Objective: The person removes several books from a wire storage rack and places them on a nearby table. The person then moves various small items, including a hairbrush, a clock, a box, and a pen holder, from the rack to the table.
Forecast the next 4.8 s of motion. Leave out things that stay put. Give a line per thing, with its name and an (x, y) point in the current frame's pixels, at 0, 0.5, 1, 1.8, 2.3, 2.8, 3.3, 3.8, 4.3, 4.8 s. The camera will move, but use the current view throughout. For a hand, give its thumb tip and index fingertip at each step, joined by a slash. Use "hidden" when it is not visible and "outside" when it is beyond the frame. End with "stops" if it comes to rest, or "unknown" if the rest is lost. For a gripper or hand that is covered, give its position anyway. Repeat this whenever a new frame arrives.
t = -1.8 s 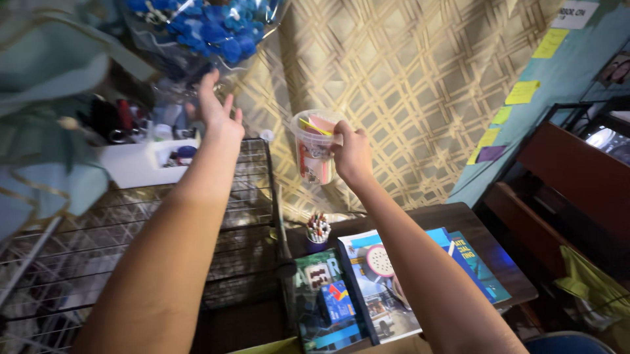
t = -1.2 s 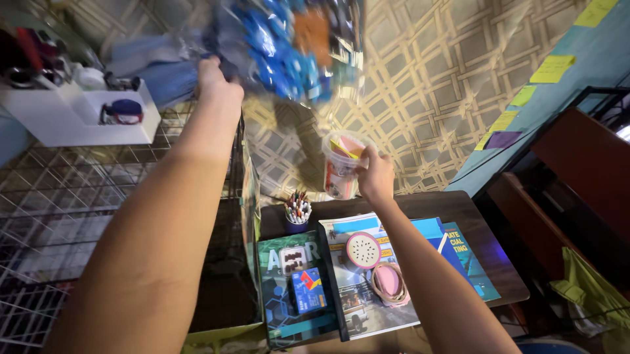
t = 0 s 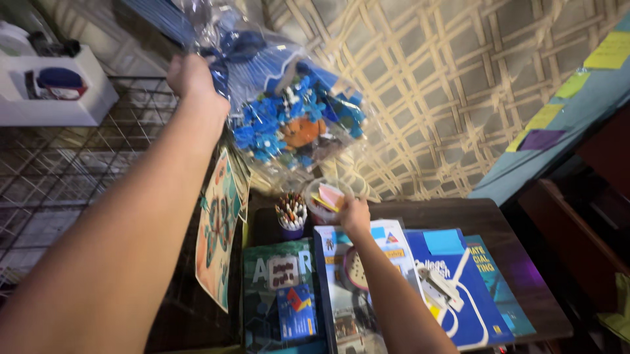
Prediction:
clear plastic tub of sticky notes: (326, 202) (322, 214) stops
blue bouquet with teddy bear: (281, 106) (280, 112) (362, 104) (394, 127) (373, 169) (370, 159) (375, 156) (388, 149) stops
white desk organizer with pens: (51, 87) (51, 87) (51, 87) (51, 87) (51, 87) (51, 87) (51, 87) (51, 87) (51, 87) (99, 132)
left hand: (203, 59)/(198, 44) (205, 74)/(200, 62) (284, 95)/(280, 84) (384, 171)/(393, 172) (383, 212)/(388, 207) (371, 204)/(381, 203) (381, 185)/(390, 193) (332, 107)/(338, 127) (154, 117)/(179, 127) (61, 133)/(24, 120)
right hand: (342, 211)/(344, 205) (317, 194)/(333, 168) (403, 134)/(410, 122) (422, 101)/(433, 47) (388, 140)/(386, 105) (406, 130)/(398, 105) (396, 157)/(392, 141) (359, 126)/(367, 113) (204, 129)/(222, 97) (122, 156)/(128, 135)

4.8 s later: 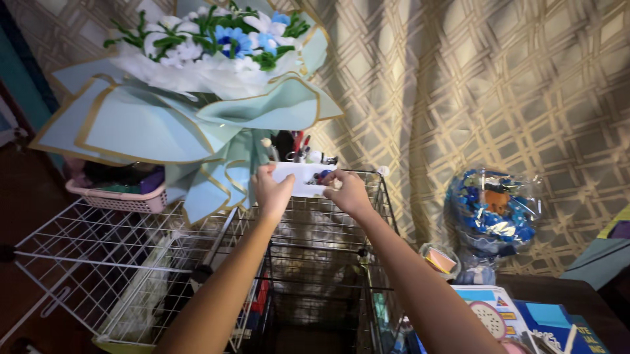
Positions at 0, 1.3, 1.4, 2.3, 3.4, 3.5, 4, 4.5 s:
white desk organizer with pens: (301, 177) (307, 173) (308, 172) (317, 170) (459, 196) (478, 203) (556, 234) (566, 265)
left hand: (291, 176)/(271, 167) (309, 166)/(271, 154) (309, 166)/(271, 153) (318, 166)/(281, 156) (465, 192)/(423, 175) (488, 198)/(443, 180) (573, 236)/(518, 214) (589, 271)/(541, 256)
right hand: (325, 192)/(328, 180) (326, 185)/(325, 178) (328, 185)/(327, 177) (339, 184)/(339, 178) (480, 210)/(495, 209) (500, 217)/(517, 215) (569, 250)/(599, 241) (585, 280)/(600, 271)

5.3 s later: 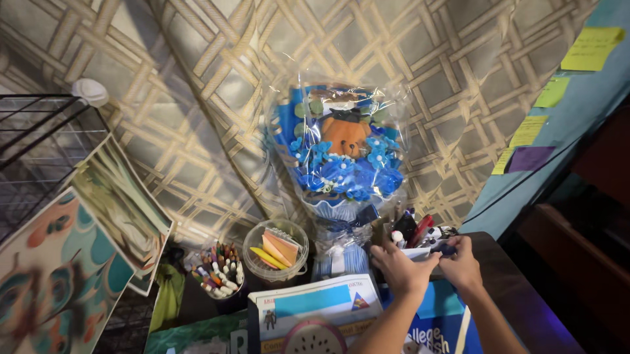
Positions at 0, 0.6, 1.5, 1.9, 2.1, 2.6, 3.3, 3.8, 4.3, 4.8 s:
white desk organizer with pens: (421, 248) (416, 253) (425, 265) stops
left hand: (438, 255)/(383, 233) (430, 251)/(379, 234) (434, 244)/(395, 247) (318, 206)/(304, 218) (230, 166)/(236, 182) outside/(13, 127) outside outside outside outside
right hand: (438, 256)/(451, 245) (432, 258)/(444, 248) (439, 239)/(445, 229) (361, 197)/(357, 174) (302, 175)/(300, 152) (144, 142)/(155, 101) outside outside outside outside

